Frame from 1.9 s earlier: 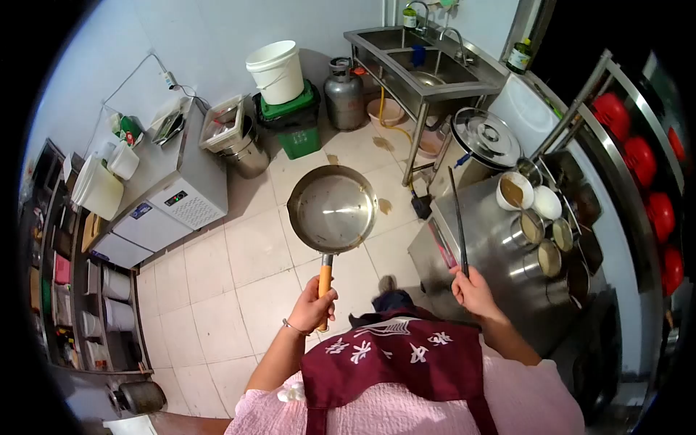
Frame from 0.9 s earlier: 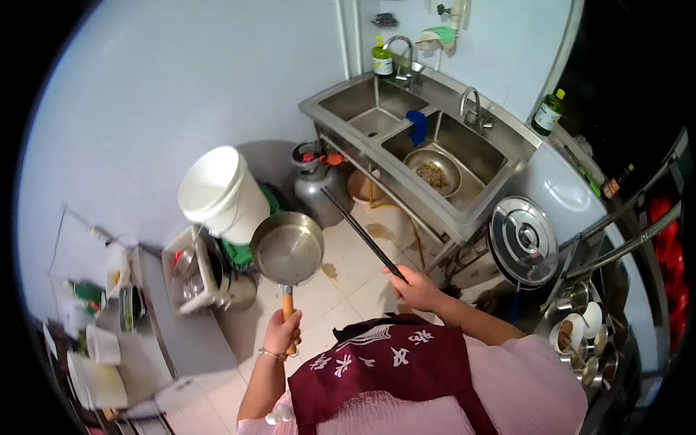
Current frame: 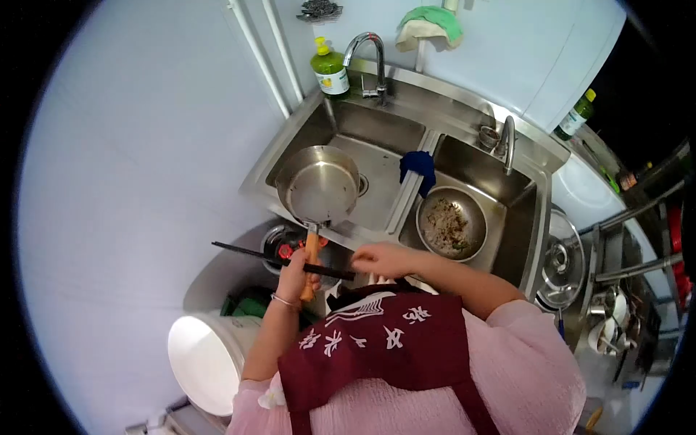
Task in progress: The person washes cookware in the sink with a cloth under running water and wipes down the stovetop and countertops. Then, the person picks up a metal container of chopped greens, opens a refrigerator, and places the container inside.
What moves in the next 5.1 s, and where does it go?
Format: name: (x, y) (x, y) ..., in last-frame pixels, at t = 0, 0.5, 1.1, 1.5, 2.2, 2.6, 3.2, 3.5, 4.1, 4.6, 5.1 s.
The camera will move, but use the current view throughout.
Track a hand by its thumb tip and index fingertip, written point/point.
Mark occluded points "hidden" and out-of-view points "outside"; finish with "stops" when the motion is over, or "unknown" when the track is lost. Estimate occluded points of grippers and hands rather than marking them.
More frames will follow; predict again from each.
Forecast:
steel saucepan with wooden handle: (318, 186) (316, 139) (321, 131) (326, 131) (335, 153) (344, 155) (333, 142) (317, 126) (320, 131) (329, 141) (336, 137)
pair of long black chopsticks: (284, 261) (274, 182) (276, 167) (281, 164) (293, 171) (302, 169) (300, 158) (304, 155) (281, 158) (289, 172) (292, 174)
dark blue dishcloth: (419, 170) (403, 172) hidden hidden (413, 166) (413, 164) (417, 171) (416, 171) (415, 168) (352, 129) (319, 160)
left hand: (305, 250)/(316, 253) (295, 183)/(297, 188) (300, 168)/(302, 169) (304, 166)/(305, 168) (310, 176)/(315, 183) (317, 173)/(324, 181) (313, 170)/(311, 176) (304, 167)/(298, 160) (302, 166)/(301, 168) (306, 175)/(310, 179) (308, 182)/(313, 180)
right hand: (357, 266)/(357, 264) (384, 145)/(389, 135) (363, 92)/(366, 88) (360, 94)/(361, 91) (414, 149)/(418, 140) (413, 155)/(416, 146) (421, 166)/(432, 151) (419, 167)/(430, 149) (418, 162)/(429, 150) (354, 111)/(358, 115) (321, 157)/(320, 149)

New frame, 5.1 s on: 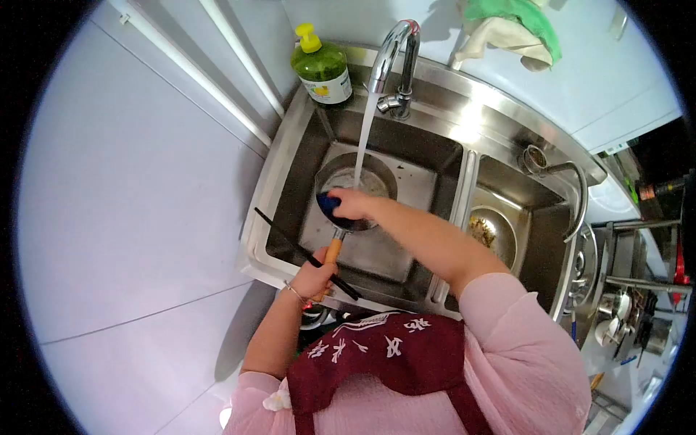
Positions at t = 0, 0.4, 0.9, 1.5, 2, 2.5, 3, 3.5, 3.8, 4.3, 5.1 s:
steel saucepan with wooden handle: (356, 187) (367, 196) (357, 190) (358, 197) (356, 188) (356, 200) stops
pair of long black chopsticks: (308, 254) (313, 262) (305, 256) (303, 254) (309, 248) (304, 258) (300, 267) (297, 271) (298, 272) (298, 273) (307, 265)
dark blue dishcloth: (331, 207) (337, 192) (350, 224) (351, 172) (337, 203) (367, 219) (367, 219) (367, 219) (367, 219) (367, 219) (331, 203)
left hand: (335, 269)/(336, 254) (342, 272)/(346, 259) (334, 267)/(334, 254) (334, 270)/(334, 256) (334, 262)/(330, 247) (332, 270)/(331, 256) (329, 278)/(330, 265) (329, 281)/(331, 267) (330, 282)/(331, 268) (331, 282)/(332, 269) (337, 278)/(334, 264)
right hand: (338, 215)/(330, 196) (334, 185)/(341, 173) (356, 234)/(347, 227) (371, 183)/(365, 179) (331, 204)/(334, 203) (375, 174)/(385, 170) (372, 175)/(377, 172) (370, 177)/(374, 173) (369, 177)/(375, 173) (370, 178)/(374, 173) (324, 198)/(320, 195)

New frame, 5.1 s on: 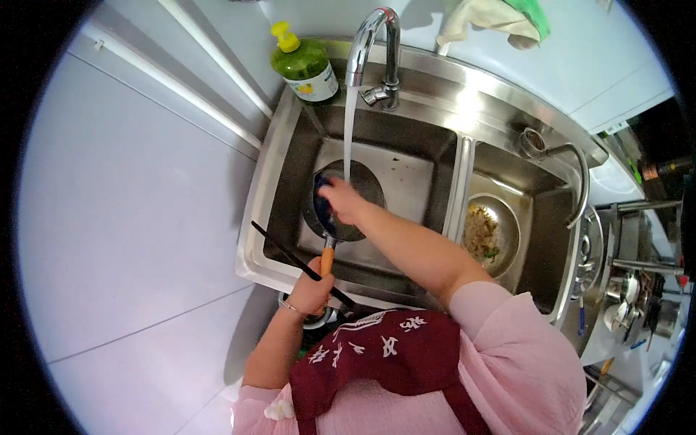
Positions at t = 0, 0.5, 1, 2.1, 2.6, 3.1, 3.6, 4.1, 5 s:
steel saucepan with wooden handle: (344, 200) (347, 205) (343, 206) (339, 174) (348, 174) (341, 166) (361, 194) stops
pair of long black chopsticks: (302, 265) (313, 268) (299, 268) (322, 257) (322, 250) (308, 250) (326, 261) stops
dark blue dishcloth: (323, 201) (335, 173) (344, 213) (331, 187) (370, 192) (396, 206) (363, 163) (347, 173) (363, 147)
left hand: (333, 277)/(330, 263) (341, 279)/(337, 266) (328, 278)/(325, 263) (332, 256)/(323, 234) (339, 239)/(356, 231) (339, 246)/(338, 228) (351, 271)/(347, 250) (346, 272)/(344, 250) (343, 274)/(338, 250)
right hand: (316, 197)/(313, 194) (340, 171)/(341, 166) (377, 221)/(370, 220) (319, 170)/(315, 169) (368, 161)/(352, 162) (401, 193)/(403, 192) (349, 174)/(345, 159) (347, 196)/(347, 192) (359, 156)/(360, 143)

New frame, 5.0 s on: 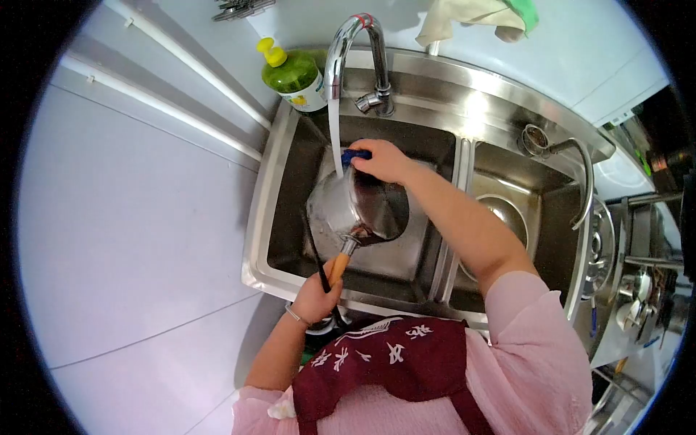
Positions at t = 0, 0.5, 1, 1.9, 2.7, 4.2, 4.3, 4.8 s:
steel saucepan with wooden handle: (359, 204) (358, 209) (360, 208) (367, 206) (363, 196) (363, 191) (361, 189) (366, 196)
pair of long black chopsticks: (323, 273) (319, 278) (332, 265) (301, 271) (301, 273) (330, 277) (324, 284) (327, 279)
dark blue dishcloth: (355, 157) (356, 162) (349, 179) (396, 178) (382, 151) (363, 208) (363, 207) (338, 186)
left hand: (340, 283)/(336, 259) (336, 288)/(332, 262) (340, 281)/(337, 262) (330, 285)/(332, 264) (328, 280)/(333, 257) (341, 263)/(347, 256) (332, 262)/(340, 254) (339, 264)/(348, 260)
right hand: (352, 166)/(353, 153) (355, 181)/(349, 160) (347, 224)/(339, 217) (374, 166)/(376, 171) (388, 152)/(381, 158) (333, 206)/(342, 202) (339, 220)/(333, 212) (347, 192)/(350, 179)

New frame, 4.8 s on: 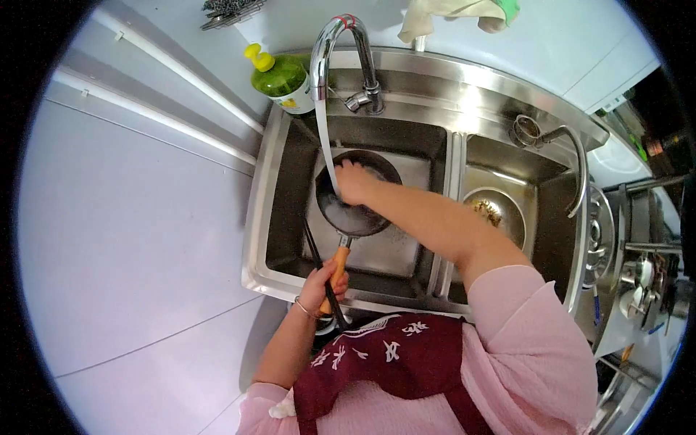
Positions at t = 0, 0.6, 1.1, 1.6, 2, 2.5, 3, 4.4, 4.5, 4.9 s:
steel saucepan with wooden handle: (359, 194) (325, 199) (340, 192) (363, 189) (392, 201) (373, 206) (356, 210) (322, 233) (353, 240) (334, 223)
pair of long black chopsticks: (324, 277) (301, 258) (317, 258) (337, 208) (349, 219) (335, 239) (321, 251) (300, 277) (314, 271) (299, 264)
dark blue dishcloth: (332, 185) (383, 195) (454, 156) (437, 163) (457, 155) stops
chrome faucet handle: (356, 101) (356, 101) (356, 101) (356, 101) (356, 101) (356, 101) (350, 94) (359, 136) hidden hidden
left hand: (335, 262)/(344, 258) (316, 257)/(315, 250) (327, 242)/(328, 230) (350, 200)/(347, 220) (362, 229)/(360, 244) (351, 244)/(346, 259) (338, 251)/(338, 263) (315, 301)/(305, 292) (317, 294)/(307, 284) (320, 269)/(303, 267)
right hand: (341, 191)/(343, 178) (379, 188)/(374, 184) (474, 145)/(473, 143) (438, 146)/(437, 138) (325, 164)/(326, 166) (315, 163)/(314, 172) (333, 99)/(338, 91) (460, 323)/(465, 307) (466, 342)/(471, 325) (513, 363)/(521, 349)

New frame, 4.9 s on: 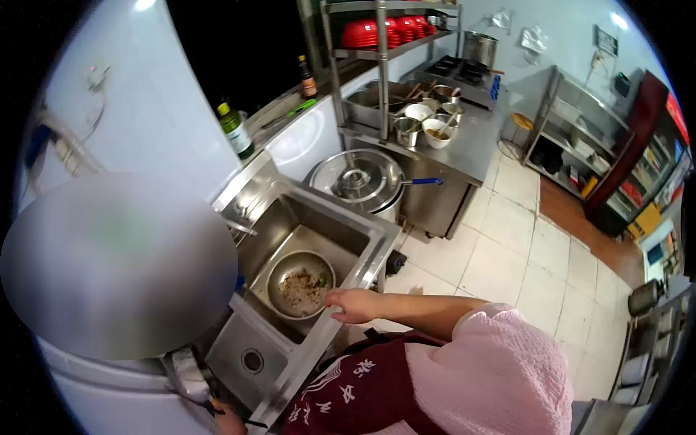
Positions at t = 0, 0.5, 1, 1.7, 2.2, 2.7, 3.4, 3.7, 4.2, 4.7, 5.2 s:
steel saucepan with wooden handle: (190, 373) (304, 268) (464, 125) (506, 98) (487, 76) (476, 68) (475, 69) (474, 70) (474, 70) (474, 70) hidden
pair of long black chopsticks: (217, 410) (334, 351) (470, 154) (558, 120) (540, 102) (522, 79) (488, 64) (487, 65) hidden hidden hidden
left hand: (223, 401)/(223, 411) (310, 321)/(324, 317) (479, 144)/(481, 149) (518, 107)/(513, 103) (503, 83)/(504, 83) (490, 72)/(490, 72) (492, 71)/(487, 72) (487, 71)/(483, 78) (530, 147)/(526, 152) (546, 217)/(539, 219) (556, 339)/(549, 339)
right hand: (335, 316)/(328, 306) (455, 249)/(448, 243) (503, 165)/(491, 175) (560, 132)/(558, 135) (549, 114)/(549, 117) (532, 88)/(532, 91) (495, 67)/(495, 70) (499, 72)/(498, 76) (518, 127)/(517, 130) (510, 175)/(502, 177) (470, 297)/(459, 302)

